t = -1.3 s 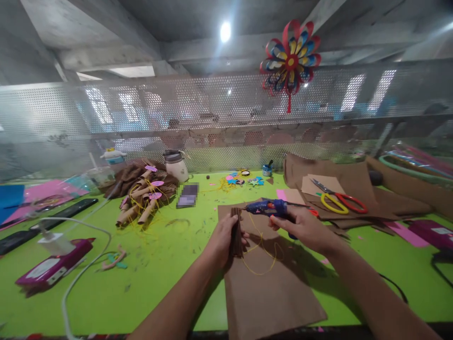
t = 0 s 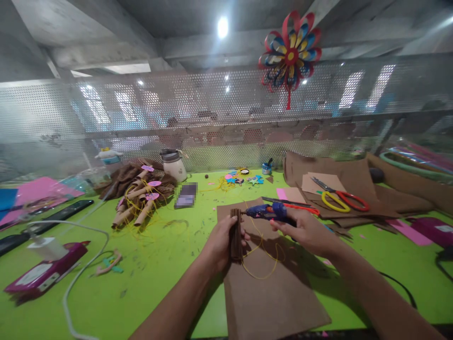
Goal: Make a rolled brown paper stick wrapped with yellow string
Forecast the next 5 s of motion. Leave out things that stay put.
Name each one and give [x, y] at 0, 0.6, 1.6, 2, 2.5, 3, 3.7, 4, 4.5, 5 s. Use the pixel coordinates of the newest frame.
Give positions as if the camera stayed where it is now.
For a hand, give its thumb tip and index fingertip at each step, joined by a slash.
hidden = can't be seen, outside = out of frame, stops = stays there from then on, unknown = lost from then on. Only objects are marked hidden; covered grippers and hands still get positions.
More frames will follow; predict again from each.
rolled brown paper stick: [236, 236] [236, 237] [236, 237] [236, 236] [235, 236] [235, 237] [235, 235] [235, 237] [235, 235] [240, 249]
blue hot glue gun: [273, 212] [273, 211] [273, 212] [274, 211] [276, 211] [276, 212] [288, 201] [287, 201] [289, 208] [289, 208]
left hand: [237, 218]/[242, 222] [237, 217]/[242, 222] [238, 218]/[242, 221] [238, 217]/[242, 221] [237, 217]/[242, 222] [239, 217]/[242, 221] [238, 217]/[242, 221] [238, 219]/[242, 223] [246, 234]/[246, 224] [255, 242]/[255, 240]
right hand: [272, 223]/[269, 224] [273, 221]/[273, 226] [274, 223]/[272, 226] [274, 222]/[273, 225] [275, 221]/[274, 227] [274, 222]/[274, 226] [285, 205]/[285, 201] [288, 205]/[292, 200] [258, 213]/[254, 205] [253, 228]/[252, 224]

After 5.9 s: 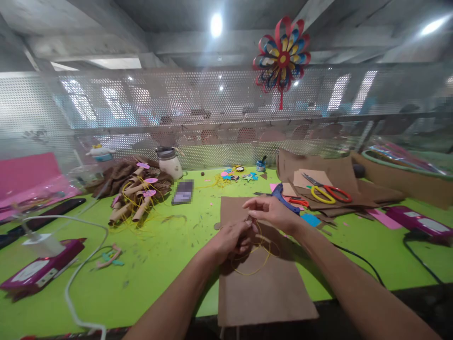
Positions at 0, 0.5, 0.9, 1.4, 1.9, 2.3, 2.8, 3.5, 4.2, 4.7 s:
rolled brown paper stick: [239, 241] [238, 241] [238, 242] [233, 232] [229, 221] [223, 210] [216, 214] [207, 208] [201, 176] hidden
yellow string: [256, 248] [258, 249] [257, 250] [258, 244] [254, 252] [253, 251] [250, 249] [250, 243] [261, 240] [241, 224]
left hand: [252, 222]/[257, 233] [253, 227]/[251, 233] [250, 228]/[253, 233] [239, 216]/[243, 218] [230, 205]/[233, 203] [221, 198]/[223, 200] [213, 196]/[216, 204] [203, 197]/[203, 192] [198, 165]/[194, 161] unknown
right hand: [250, 214]/[243, 209] [247, 220]/[240, 208] [249, 217]/[241, 206] [259, 194]/[263, 206] [233, 225]/[231, 227] [228, 228]/[238, 239] [227, 240]/[245, 247] [237, 225]/[238, 232] [245, 207]/[241, 210] [232, 220]/[235, 230]

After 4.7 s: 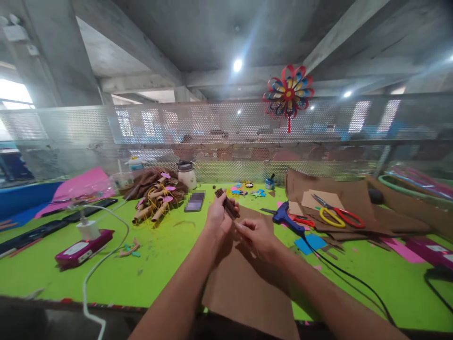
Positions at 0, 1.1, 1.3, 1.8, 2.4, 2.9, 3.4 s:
rolled brown paper stick: hidden [189, 200] [189, 197] [221, 203] [213, 196] [216, 207] [224, 208]
yellow string: [243, 231] [244, 239] [243, 240] [242, 246] [245, 246] [243, 246] [247, 242]
right hand: [235, 226]/[237, 236] [263, 237]/[268, 246] [265, 235]/[270, 244] [248, 223]/[244, 208] [247, 226]/[248, 232] [248, 229]/[249, 233] [245, 222]/[244, 224]

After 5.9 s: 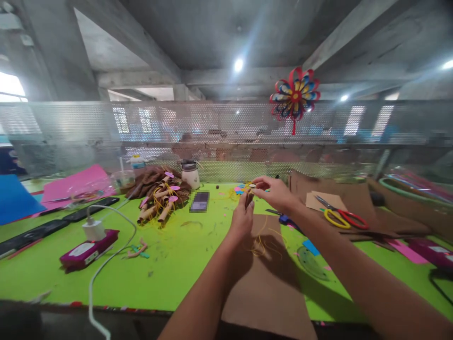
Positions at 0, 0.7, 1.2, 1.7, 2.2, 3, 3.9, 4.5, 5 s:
rolled brown paper stick: [248, 200] [253, 208] [244, 205] [243, 204] [252, 213] [259, 221] [257, 220] [246, 229] [244, 230]
yellow string: [260, 243] [262, 243] [262, 240] [263, 235] [269, 238] [269, 242] [273, 240] [270, 237] [272, 236]
left hand: [256, 202]/[253, 190] [264, 207]/[263, 196] [252, 199]/[255, 193] [251, 196]/[255, 194] [259, 201]/[262, 207] [271, 212]/[269, 221] [268, 212]/[265, 222] [258, 221]/[257, 230] unknown
right hand: [254, 191]/[252, 187] [269, 173]/[266, 173] [292, 183]/[289, 184] [265, 195]/[268, 208] [264, 190]/[261, 201] [293, 174]/[292, 177] [276, 181]/[276, 184] [283, 171]/[276, 177] [284, 174]/[277, 182]

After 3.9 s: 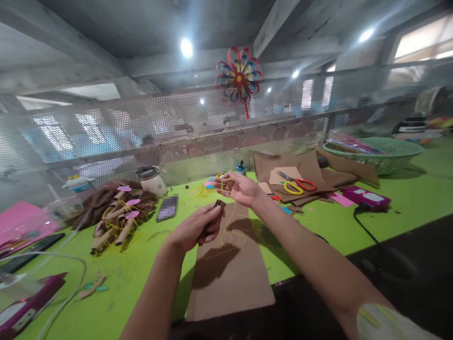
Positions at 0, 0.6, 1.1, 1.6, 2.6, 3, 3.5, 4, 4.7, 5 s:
rolled brown paper stick: [211, 220] [204, 231] [203, 232] [203, 234] [205, 237] [207, 238] [208, 236] [190, 222] [120, 238] [150, 233]
yellow string: [230, 233] [226, 232] [228, 230] [229, 232] [229, 234] [229, 238] [226, 233] [224, 240] [175, 231] [206, 250]
left hand: [220, 210]/[220, 219] [214, 220]/[216, 228] unknown
right hand: [229, 175]/[227, 178] [228, 164]/[224, 172] [230, 167]/[227, 176] [232, 178]/[220, 179] [237, 172]/[229, 177] [248, 169]/[247, 174] [259, 162]/[256, 162] [243, 166]/[243, 168] [190, 207]/[195, 210] [195, 214]/[198, 220]

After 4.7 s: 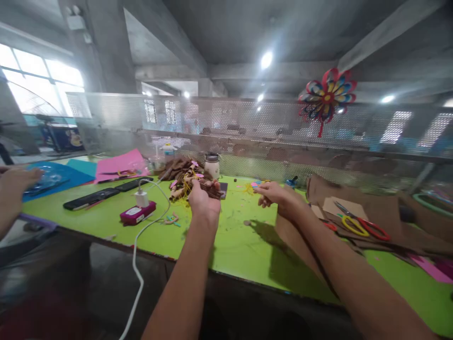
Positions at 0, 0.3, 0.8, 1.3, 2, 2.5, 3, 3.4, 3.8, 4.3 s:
rolled brown paper stick: [210, 190] [221, 196] [236, 206] [237, 205] [210, 194] [160, 194] [269, 222] [298, 235] [276, 225] [217, 221]
yellow string: [241, 203] [257, 230] [252, 238] [252, 231] [233, 214] [237, 215] [291, 247] [303, 236] [253, 266] [215, 273]
flat brown paper sheet: [301, 241] [301, 241] [301, 241] [301, 241] [301, 241] [301, 241] [301, 241] [367, 261] [319, 251] [271, 244]
left hand: [196, 180]/[202, 181] [208, 187]/[214, 188] [226, 195]/[228, 197] [233, 204]/[232, 205] [221, 195]/[220, 198] [147, 181]/[151, 182] [282, 225]/[280, 225] [313, 242]/[309, 244] [287, 233]/[280, 238] [229, 224]/[225, 226]
right hand: [253, 191]/[254, 195] [253, 199]/[251, 205] [239, 219]/[233, 209] [242, 211]/[239, 215] [248, 213]/[240, 209] [274, 198]/[277, 206] unknown

